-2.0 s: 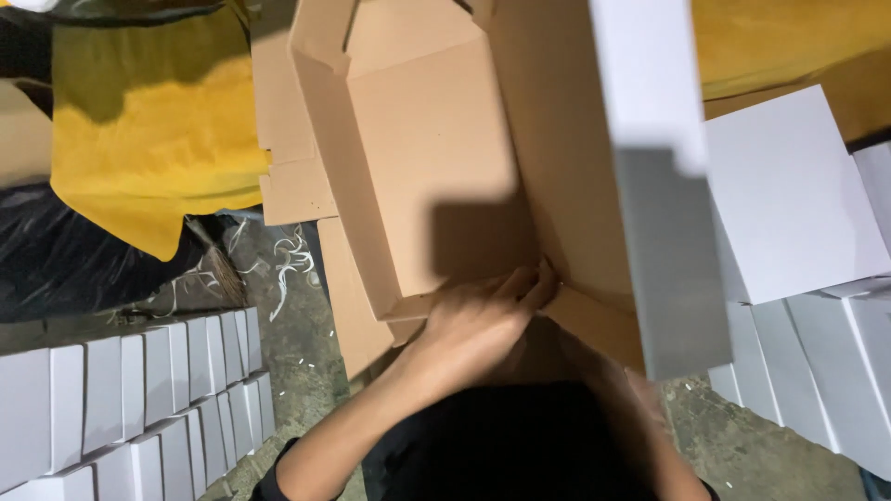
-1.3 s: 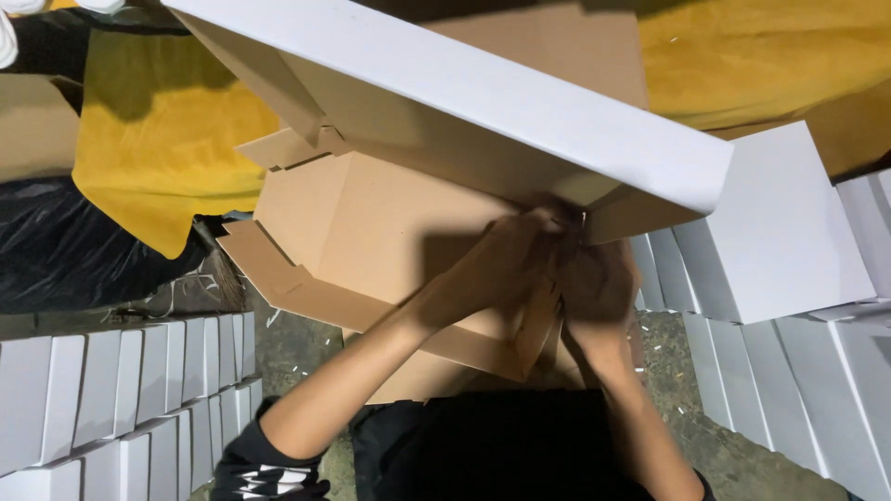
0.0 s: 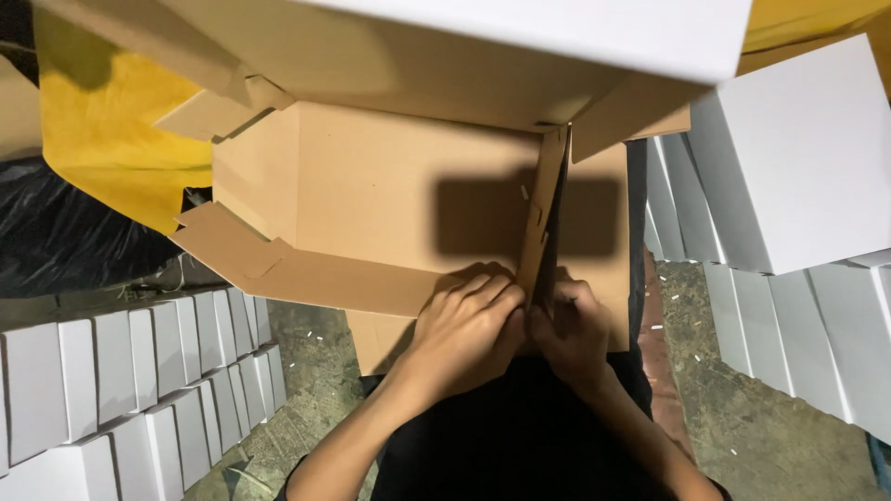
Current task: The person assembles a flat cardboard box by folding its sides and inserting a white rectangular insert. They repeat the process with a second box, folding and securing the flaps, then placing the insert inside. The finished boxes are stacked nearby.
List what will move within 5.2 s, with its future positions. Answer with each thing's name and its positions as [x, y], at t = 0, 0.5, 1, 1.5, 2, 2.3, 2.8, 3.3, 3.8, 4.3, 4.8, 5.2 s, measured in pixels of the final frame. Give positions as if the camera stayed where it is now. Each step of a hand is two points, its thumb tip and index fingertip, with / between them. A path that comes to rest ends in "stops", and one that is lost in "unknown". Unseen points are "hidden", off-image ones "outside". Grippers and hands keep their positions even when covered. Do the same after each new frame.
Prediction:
white cardboard shoe box with hinged lid: [418, 146] [412, 143] [400, 142] [357, 162] [392, 163] [398, 126] [415, 121] [442, 112] [442, 109] [460, 108] [481, 107] [469, 117]
left hand: [522, 309]/[521, 307] [513, 310]/[508, 305] [503, 313]/[508, 299] [347, 335]/[348, 319] [388, 340]/[375, 333] [414, 289]/[422, 284] [433, 286]/[447, 287] [455, 280]/[473, 280] [418, 328]/[418, 325] [452, 325]/[438, 307] [455, 292]/[449, 275] [520, 287]/[533, 258]
right hand: [526, 304]/[548, 296] [534, 322]/[534, 297] [523, 291]/[529, 263] [618, 182]/[615, 170] [504, 344]/[500, 316] [496, 282]/[520, 286] [495, 278]/[508, 281] [525, 279]/[526, 280] [655, 238]/[655, 213] [576, 287]/[586, 251] [604, 268]/[601, 221] [604, 241]/[615, 222]

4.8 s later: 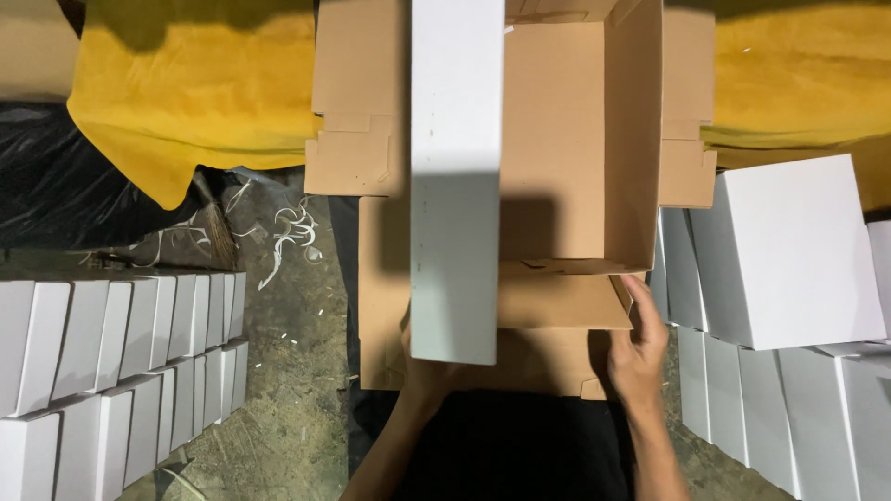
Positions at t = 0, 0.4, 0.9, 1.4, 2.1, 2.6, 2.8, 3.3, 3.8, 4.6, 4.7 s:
white cardboard shoe box with hinged lid: [536, 153] [525, 160] [491, 164] [496, 176] [484, 178] [467, 174] [464, 174] [468, 180] [434, 177] [526, 169] [522, 165]
left hand: [484, 320]/[483, 302] [558, 326]/[576, 301] [594, 318]/[623, 274] [596, 295]/[622, 277] [595, 312]/[600, 301] [573, 303]/[599, 287] [573, 306]/[585, 293] [574, 309]/[592, 304] [526, 325]/[530, 332] [413, 312]/[432, 309] [418, 315]/[429, 312]
right hand: [620, 320]/[624, 276] [624, 295]/[635, 279] [607, 320]/[626, 295] [617, 300]/[638, 308] [593, 312]/[631, 292] [593, 307]/[597, 301] [598, 311]/[594, 303] [582, 309]/[604, 280] [540, 326]/[559, 333] [461, 319]/[445, 328] [484, 305]/[448, 326]

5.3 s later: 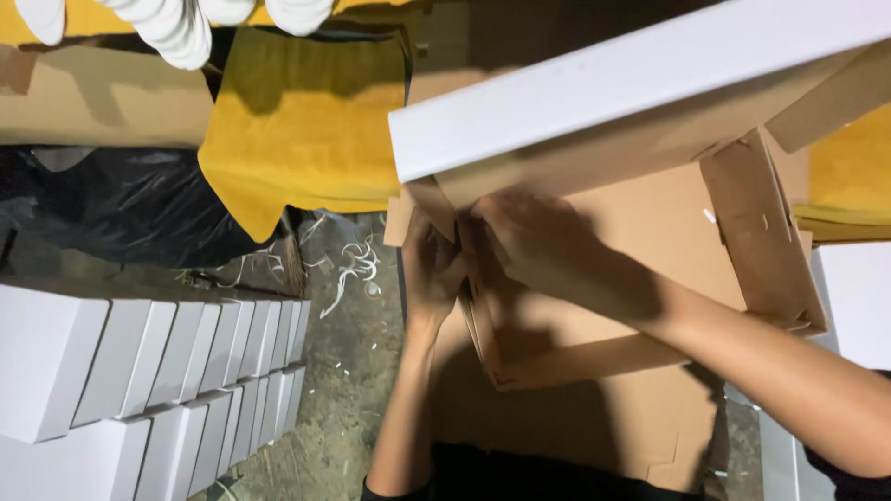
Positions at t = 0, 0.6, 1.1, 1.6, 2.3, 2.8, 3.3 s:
white cardboard shoe box with hinged lid: [613, 209] [618, 220] [583, 238] [592, 343] [621, 299] [624, 292] [621, 287]
left hand: [470, 252]/[455, 240] [461, 258]/[470, 265] [454, 326]/[462, 324] [409, 349]/[376, 308] [472, 279]/[470, 173] [483, 193]/[480, 166] [483, 201]/[481, 173]
right hand: [489, 233]/[482, 216] [489, 227]/[480, 222] [470, 371]/[454, 315] [771, 453]/[752, 429] [790, 294]/[797, 207] [803, 235]/[786, 197] [783, 233]/[761, 189]

